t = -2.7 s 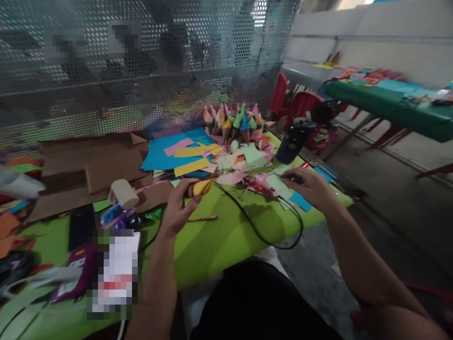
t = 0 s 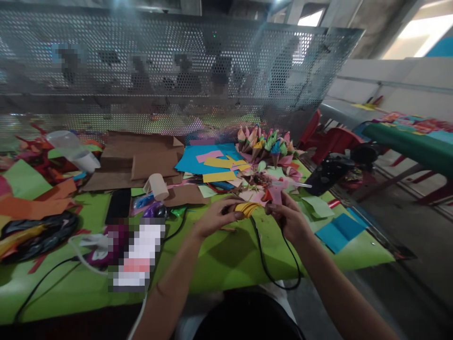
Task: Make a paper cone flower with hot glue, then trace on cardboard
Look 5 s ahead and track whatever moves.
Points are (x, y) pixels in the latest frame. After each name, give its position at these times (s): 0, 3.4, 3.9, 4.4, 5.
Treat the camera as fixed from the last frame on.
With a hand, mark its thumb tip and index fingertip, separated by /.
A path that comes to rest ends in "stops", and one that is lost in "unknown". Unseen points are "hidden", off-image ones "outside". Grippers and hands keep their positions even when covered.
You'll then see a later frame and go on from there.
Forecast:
yellow and brown paper cone flower: (245, 208) hidden hidden (243, 217) (241, 213)
pink hot glue gun: (276, 190) (283, 206) (281, 205) (282, 202) (286, 201)
right hand: (268, 206)/(270, 195) (279, 217)/(277, 216) (278, 216)/(275, 214) (278, 215)/(276, 211) (281, 213)/(274, 206)

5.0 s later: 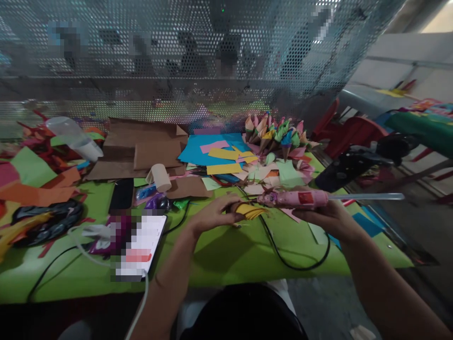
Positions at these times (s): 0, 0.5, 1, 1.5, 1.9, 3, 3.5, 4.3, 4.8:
yellow and brown paper cone flower: (246, 210) (236, 202) (236, 201) (249, 209) (249, 210) (248, 209) (241, 195) (234, 187) (234, 180)
pink hot glue gun: (299, 199) (315, 188) (294, 202) (301, 209) stops
left hand: (247, 218)/(240, 213) (232, 208)/(234, 196) (234, 207)/(236, 198) (251, 217)/(247, 208) (253, 219)/(251, 210) (254, 214)/(253, 214) (236, 195)/(245, 191) (235, 198)/(238, 189) (236, 193)/(237, 187)
right hand: (290, 212)/(283, 203) (308, 197)/(305, 204) (296, 204)/(302, 214) (276, 213)/(270, 200) (264, 208)/(256, 207) (262, 204)/(253, 201) (248, 198)/(244, 198) (252, 192)/(247, 188) (252, 193)/(251, 195)

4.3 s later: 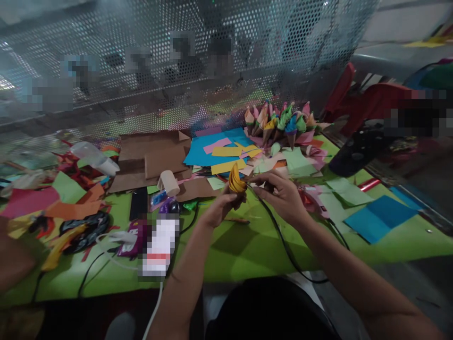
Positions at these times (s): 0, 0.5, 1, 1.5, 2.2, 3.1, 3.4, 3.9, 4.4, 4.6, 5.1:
yellow and brown paper cone flower: (236, 184) (236, 177) (230, 175) (231, 176) (232, 185) (264, 199) (261, 197) (258, 197) (256, 197) (251, 196) (232, 189)
left hand: (238, 196)/(242, 186) (239, 190)/(240, 184) (231, 186)/(233, 181) (237, 189)/(236, 184) (238, 199)/(230, 192) (262, 215)/(255, 203) (260, 214)/(252, 202) (259, 213)/(250, 202) (254, 214)/(247, 204) (250, 212)/(244, 202) (233, 200)/(231, 193)
right hand: (253, 187)/(249, 184) (255, 189)/(254, 191) (250, 193)/(245, 180) (247, 194)/(243, 192) (286, 192)/(283, 192) (272, 200)/(269, 203) (272, 200)/(270, 202) (269, 204)/(266, 207) (268, 204)/(265, 207) (273, 202)/(272, 204) (314, 199)/(314, 200)

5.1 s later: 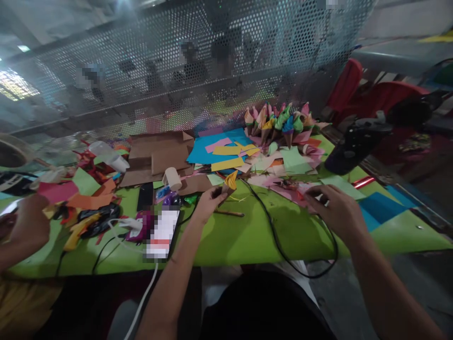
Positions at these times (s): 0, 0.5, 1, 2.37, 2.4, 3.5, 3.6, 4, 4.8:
pink hot glue gun: (296, 193) (306, 194) (341, 181) (324, 200) (324, 200) (319, 203) (319, 203) (317, 201) (321, 189)
left hand: (229, 194)/(228, 189) (227, 195)/(225, 190) (232, 183)/(233, 178) (308, 175)/(311, 174) (308, 175)/(312, 174) (311, 184)/(316, 182) (311, 183)/(314, 183) (309, 184)/(304, 185) (301, 193)/(297, 197)
right hand: (304, 194)/(306, 195) (301, 199)/(310, 198) (343, 193)/(340, 192) (326, 213)/(314, 202) (326, 214)/(314, 203) (322, 220)/(309, 208) (322, 220)/(309, 209) (321, 219)/(310, 208) (323, 206)/(318, 201)

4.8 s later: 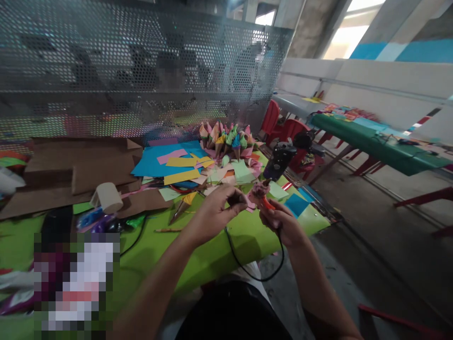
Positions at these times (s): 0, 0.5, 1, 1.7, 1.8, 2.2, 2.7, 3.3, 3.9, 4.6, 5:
pink hot glue gun: (263, 197) (274, 195) (269, 195) (264, 195) (264, 195) (263, 195) (273, 191) (248, 171) (215, 196) (213, 198) (212, 198)
left hand: (248, 203)/(245, 207) (269, 246)/(267, 243) (263, 199)/(258, 200) (256, 196)/(253, 201) (254, 197)/(252, 201) (255, 196)/(253, 201) (210, 199)/(206, 199) (184, 218)/(179, 211) (185, 210)/(182, 207) (186, 211)/(183, 213) (186, 213)/(183, 211)
right hand: (265, 212)/(262, 208) (276, 207)/(273, 201) (270, 211)/(267, 205) (266, 211)/(263, 206) (266, 211)/(263, 206) (265, 211)/(263, 206) (270, 209)/(271, 200) (238, 186)/(238, 180) (211, 209)/(213, 211) (208, 211)/(210, 212) (207, 213)/(210, 214)

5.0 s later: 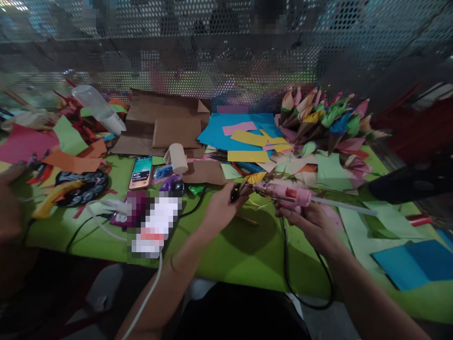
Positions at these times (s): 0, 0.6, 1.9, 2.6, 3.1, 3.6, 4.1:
pink hot glue gun: (287, 194) hidden (290, 193) (288, 194) (287, 197) (295, 195) (300, 194)
left hand: (246, 197)/(242, 193) (245, 197)/(242, 192) (248, 198)/(244, 191) (246, 197)/(244, 187) (244, 186)/(246, 189) (243, 185)/(246, 184) (243, 186)/(243, 186)

